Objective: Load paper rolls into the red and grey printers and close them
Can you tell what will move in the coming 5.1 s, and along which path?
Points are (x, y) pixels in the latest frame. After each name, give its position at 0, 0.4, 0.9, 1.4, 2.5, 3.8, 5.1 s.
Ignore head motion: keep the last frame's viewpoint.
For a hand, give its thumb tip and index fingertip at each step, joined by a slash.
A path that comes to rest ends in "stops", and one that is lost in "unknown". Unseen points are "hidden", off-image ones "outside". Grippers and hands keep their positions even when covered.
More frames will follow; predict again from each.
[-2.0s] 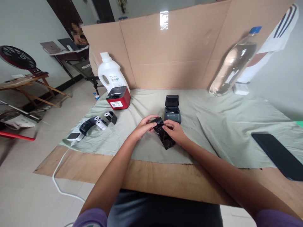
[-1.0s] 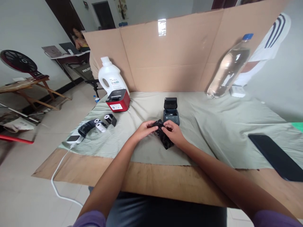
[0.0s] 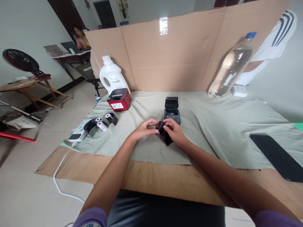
left hand: (159, 132)/(159, 124) (159, 135)/(162, 122) (156, 130)/(159, 123) (158, 126)/(160, 121) (160, 127)/(160, 115) (162, 125)/(159, 119) (158, 121)/(157, 122)

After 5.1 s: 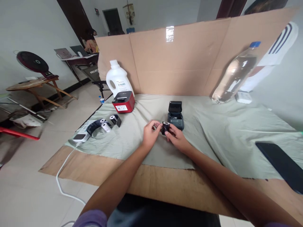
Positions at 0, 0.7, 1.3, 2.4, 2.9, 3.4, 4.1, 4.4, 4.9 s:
black paper roll: (165, 127) (145, 118) (129, 115) (130, 118) stops
black paper roll: (115, 119) (115, 119) (115, 119) (115, 118) (137, 111) (162, 124) (163, 123) (169, 123) (176, 115)
left hand: (161, 125)/(161, 125) (150, 120)/(146, 118) (133, 116)/(130, 113) (116, 116)/(113, 115) (135, 113)/(135, 108) (158, 126)/(158, 123) (160, 126)/(157, 124) (163, 124)/(163, 121) (170, 124)/(176, 119)
right hand: (165, 132)/(163, 126) (164, 134)/(165, 125) (164, 133)/(165, 125) (164, 133)/(164, 126) (163, 133)/(163, 127) (167, 119)/(164, 119) (166, 123)/(161, 120) (174, 121)/(169, 119) (181, 115)/(176, 111)

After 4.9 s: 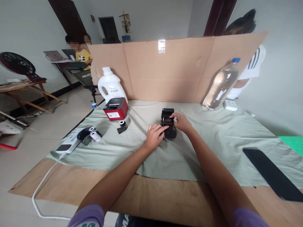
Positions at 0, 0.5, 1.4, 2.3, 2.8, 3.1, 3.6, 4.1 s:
left hand: (163, 131)/(168, 127) (160, 132)/(167, 128) (166, 116)/(167, 116) (162, 139)/(166, 137) (165, 141)/(169, 139) (164, 138)/(167, 132) (162, 134)/(163, 123) (162, 134)/(163, 124)
right hand: (173, 122)/(169, 119) (174, 124)/(169, 121) (173, 116)/(174, 110) (174, 123)/(172, 120) stops

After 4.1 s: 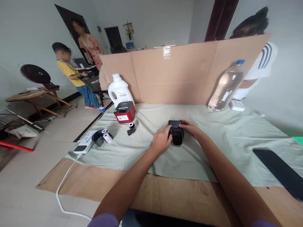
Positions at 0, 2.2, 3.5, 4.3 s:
grey portable printer: (176, 131) (214, 119) (213, 116) (213, 116)
red printer with black lid: (125, 112) (125, 112) (126, 110) (171, 129)
left hand: (171, 135)/(171, 125) (209, 123)/(212, 114) (117, 111)/(120, 109) (162, 135)/(162, 126)

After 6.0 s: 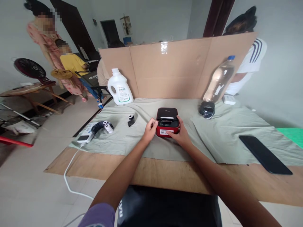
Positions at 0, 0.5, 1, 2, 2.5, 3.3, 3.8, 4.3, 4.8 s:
black paper roll: hidden (166, 115) (166, 115) (166, 115) (152, 114) (146, 117) (145, 117) (148, 117) (152, 119)
left hand: (157, 121)/(156, 126) (157, 123)/(158, 122) (156, 122)/(158, 122) (155, 122)/(159, 121) (150, 119)/(150, 118) (146, 117)/(143, 112) (151, 122)/(144, 113) (153, 121)/(147, 114) (156, 124)/(151, 117)
right hand: (167, 132)/(177, 116) (168, 131)/(177, 116) (175, 111)/(171, 112) (169, 117)/(168, 116) (155, 116)/(155, 114) (155, 114)/(152, 114) unknown

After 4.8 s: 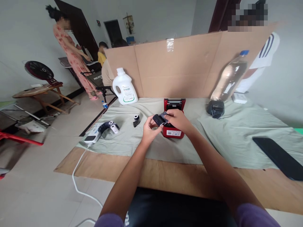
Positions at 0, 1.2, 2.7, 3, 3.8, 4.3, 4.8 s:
black paper roll: (159, 120) (155, 120) (125, 112) (122, 122) (119, 129) stops
left hand: (164, 125)/(158, 117) (153, 124)/(157, 114) (151, 119)/(146, 114) (152, 120)/(147, 115) (158, 124)/(158, 118) (158, 124)/(159, 119) (161, 126)/(162, 120)
right hand: (165, 116)/(167, 121) (156, 123)/(157, 120) (125, 112)/(123, 109) (121, 121)/(121, 121) (119, 130)/(117, 127) (118, 131)/(117, 124) (136, 117)/(137, 113)

